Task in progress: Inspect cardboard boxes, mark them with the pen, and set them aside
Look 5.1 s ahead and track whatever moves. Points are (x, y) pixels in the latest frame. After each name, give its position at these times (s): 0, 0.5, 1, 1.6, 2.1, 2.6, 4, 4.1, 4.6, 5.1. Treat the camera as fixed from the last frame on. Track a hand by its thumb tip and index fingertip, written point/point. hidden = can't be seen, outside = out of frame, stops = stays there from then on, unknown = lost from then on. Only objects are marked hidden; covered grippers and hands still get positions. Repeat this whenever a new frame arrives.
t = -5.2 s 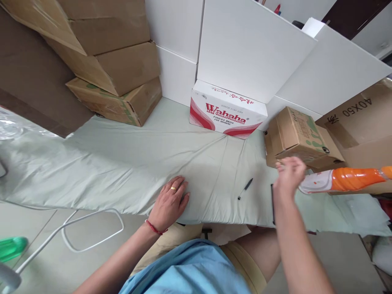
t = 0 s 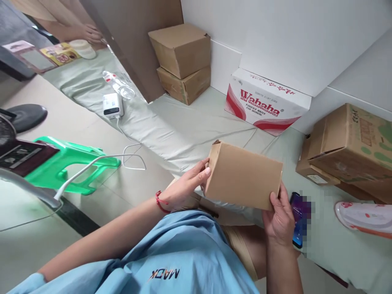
plain brown cardboard box: (244, 175) (237, 172) (211, 164) (233, 192) (236, 190) (239, 176) (220, 165) (218, 163) (210, 154) (214, 158)
black pen: (259, 179) (259, 179) (259, 179) (259, 179) (259, 179) (259, 179) (259, 179) (259, 179) (264, 179) (303, 175)
left hand: (214, 172)/(217, 158) (201, 192)/(210, 160) (186, 175)/(194, 170) (200, 185)/(202, 171) (202, 189)/(203, 153) (208, 162)/(214, 171) (190, 184)/(198, 149) (196, 174)/(199, 153) (203, 174)/(210, 173) (222, 191)/(233, 172)
right hand: (273, 192)/(277, 178) (260, 202)/(273, 189) (221, 204)/(223, 185) (271, 216)/(276, 201) (282, 228)/(280, 207) (269, 224)/(279, 198) (211, 196)/(209, 200) (209, 197)/(208, 204) (263, 187)/(261, 179) (282, 163)/(291, 172)

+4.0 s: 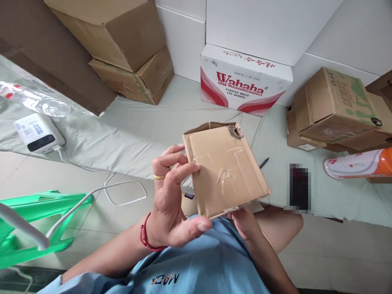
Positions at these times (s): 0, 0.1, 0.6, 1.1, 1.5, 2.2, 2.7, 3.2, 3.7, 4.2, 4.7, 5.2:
plain brown cardboard box: (225, 170) (222, 167) (219, 169) (217, 166) (215, 167) stops
black pen: (264, 163) (264, 163) (263, 162) (313, 154) (252, 127) (251, 127) (253, 129) (265, 132) (264, 136) (264, 137) (255, 134) (293, 140)
left hand: (212, 221)/(202, 169) (211, 200)/(204, 173) (220, 199)/(229, 195) (243, 203)/(247, 176) (245, 205)/(247, 176) (242, 207)/(247, 179) (242, 207)/(246, 180) (242, 206)/(248, 178) (243, 207)/(247, 179) (242, 207)/(247, 180) stops
right hand: (224, 202)/(221, 204) (220, 203)/(221, 209) (264, 169)/(259, 162) (286, 146)/(296, 153) (238, 132)/(236, 138) (234, 135)/(235, 143) (234, 135)/(235, 144) (239, 136)/(241, 144) (236, 135)/(235, 139) (234, 136)/(235, 141) (227, 137)/(228, 139) (265, 133)/(260, 140)

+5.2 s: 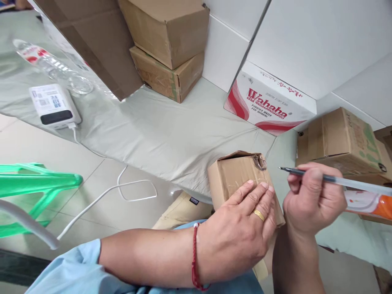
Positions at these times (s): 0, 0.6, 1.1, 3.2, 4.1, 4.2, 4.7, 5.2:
plain brown cardboard box: (241, 185) (231, 172) (251, 177) (263, 136) (270, 136) (270, 136) (266, 139) (265, 142)
black pen: (336, 180) (273, 188) (270, 191) stops
smartphone: hidden (304, 214) (306, 205) (297, 167) (306, 181) (306, 180) (302, 184) (297, 204)
left hand: (270, 228)/(276, 205) (231, 207)/(243, 194) (193, 184)/(196, 154) (260, 148)/(243, 138) (260, 150)/(245, 144) (259, 150)/(244, 144) (252, 149)/(238, 146) (240, 149)/(234, 150)
right hand: (310, 167)/(296, 169) (266, 188)/(272, 197) (289, 199)/(300, 199) (279, 169)/(282, 157) (266, 177)/(295, 175) (267, 177)/(296, 175) (273, 182)/(299, 181) (284, 203)/(302, 203)

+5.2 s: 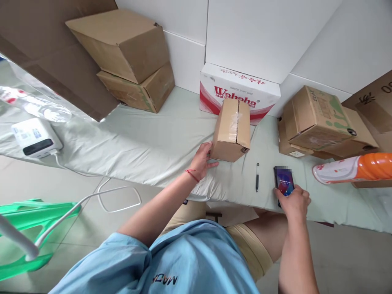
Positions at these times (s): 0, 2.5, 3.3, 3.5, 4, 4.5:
plain brown cardboard box: (232, 130) (339, 104) stops
plain brown cardboard box: (122, 44) (122, 44) (122, 44) (124, 42) (126, 54) (171, 134)
left hand: (214, 142)/(213, 146) (189, 147)/(193, 149) (128, 49)/outside (124, 56)/outside (156, 84)/(100, 3) (182, 159)/(158, 110)
right hand: (275, 187)/(293, 184) (241, 141)/(243, 137) (213, 166)/(211, 159) stops

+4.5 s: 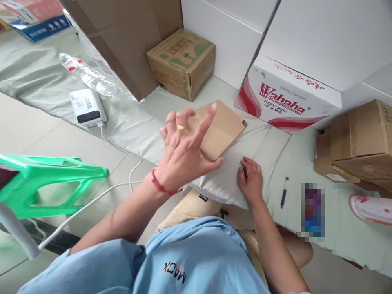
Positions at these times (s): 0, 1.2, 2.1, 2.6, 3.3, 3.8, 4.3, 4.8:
plain brown cardboard box: (214, 131) (242, 168) (258, 177) (254, 200) (259, 194) (255, 208) (259, 204) (245, 176)
right hand: (241, 169)/(238, 163) (279, 183)/(273, 179) (294, 217)/(304, 203) (296, 238)/(317, 211) (301, 209)/(297, 191) (299, 232)/(286, 202) (301, 220)/(290, 201) (282, 191)/(283, 176)

